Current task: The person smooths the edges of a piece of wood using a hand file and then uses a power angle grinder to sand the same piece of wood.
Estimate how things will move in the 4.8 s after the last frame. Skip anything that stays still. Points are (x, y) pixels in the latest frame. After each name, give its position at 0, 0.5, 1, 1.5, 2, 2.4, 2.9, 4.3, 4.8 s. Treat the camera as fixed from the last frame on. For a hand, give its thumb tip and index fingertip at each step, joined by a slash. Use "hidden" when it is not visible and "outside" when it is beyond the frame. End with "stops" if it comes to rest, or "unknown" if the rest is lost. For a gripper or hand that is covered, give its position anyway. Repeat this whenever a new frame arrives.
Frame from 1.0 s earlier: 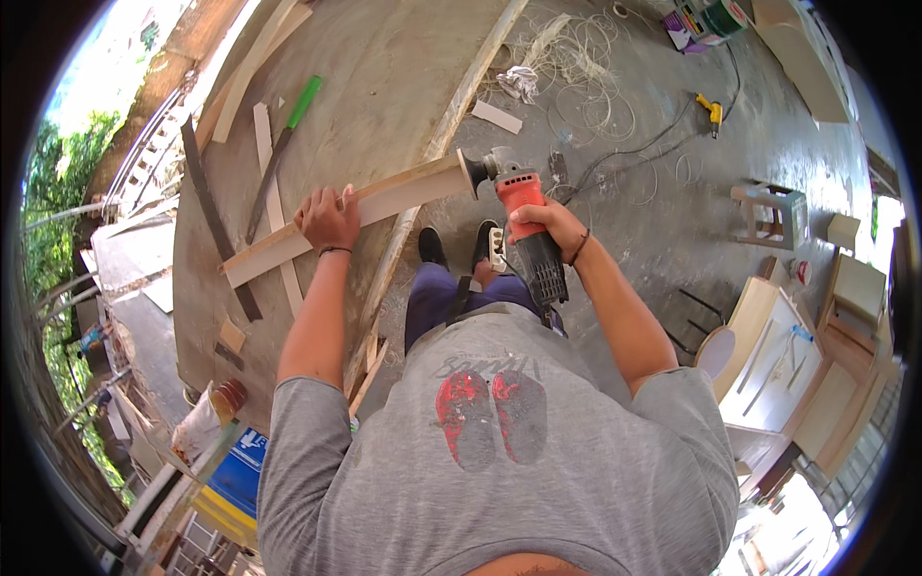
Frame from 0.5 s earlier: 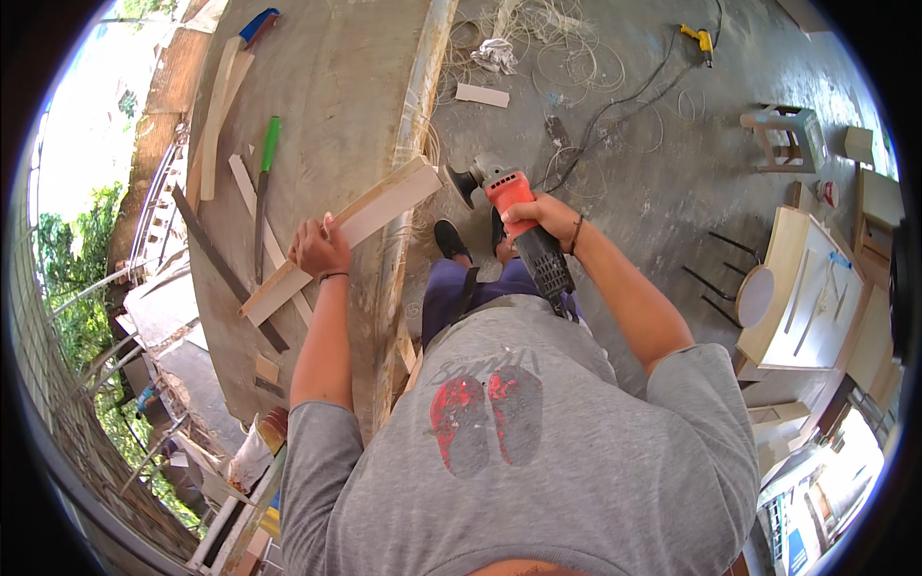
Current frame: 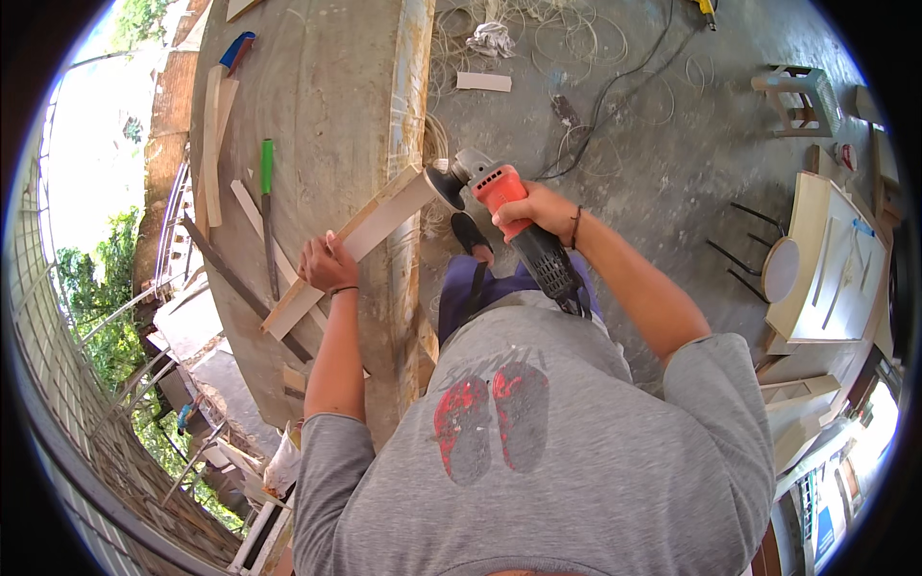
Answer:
red and black angle grinder: (519, 220) (528, 234) (514, 223) (535, 227) (614, 216) (628, 230) (626, 230) (529, 209) (534, 211)
left hand: (330, 232)/(330, 245) (328, 231)/(328, 243) (328, 232)/(327, 242) (328, 233)/(324, 239) (428, 199)/(427, 175) (426, 196)/(426, 183) (437, 183)/(423, 183) (404, 195)/(381, 197) (404, 192)/(382, 196)
right hand: (499, 219)/(494, 204) (509, 235)/(506, 216) (496, 222)/(489, 205) (517, 218)/(510, 206) (613, 199)/(597, 202) (633, 213)/(612, 215) (631, 213)/(610, 217) (512, 203)/(510, 198) (517, 208)/(514, 200)

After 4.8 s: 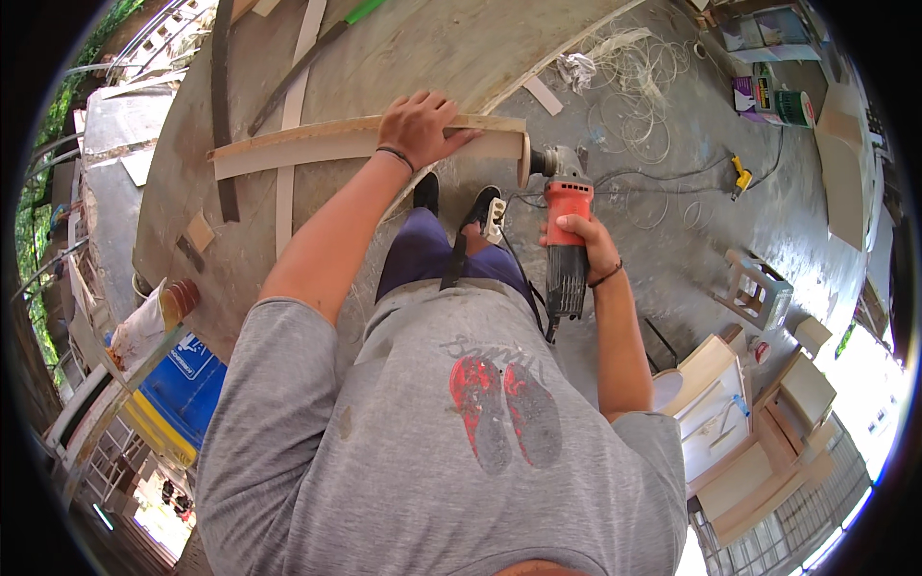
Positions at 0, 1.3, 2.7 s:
red and black angle grinder: (568, 230) (565, 226) (604, 288)
left hand: (474, 131)/(449, 117) (473, 133)/(449, 117) (491, 144)/(498, 129)
right hand: (563, 220)/(552, 209) (560, 214)/(550, 206) (614, 277)/(602, 267)

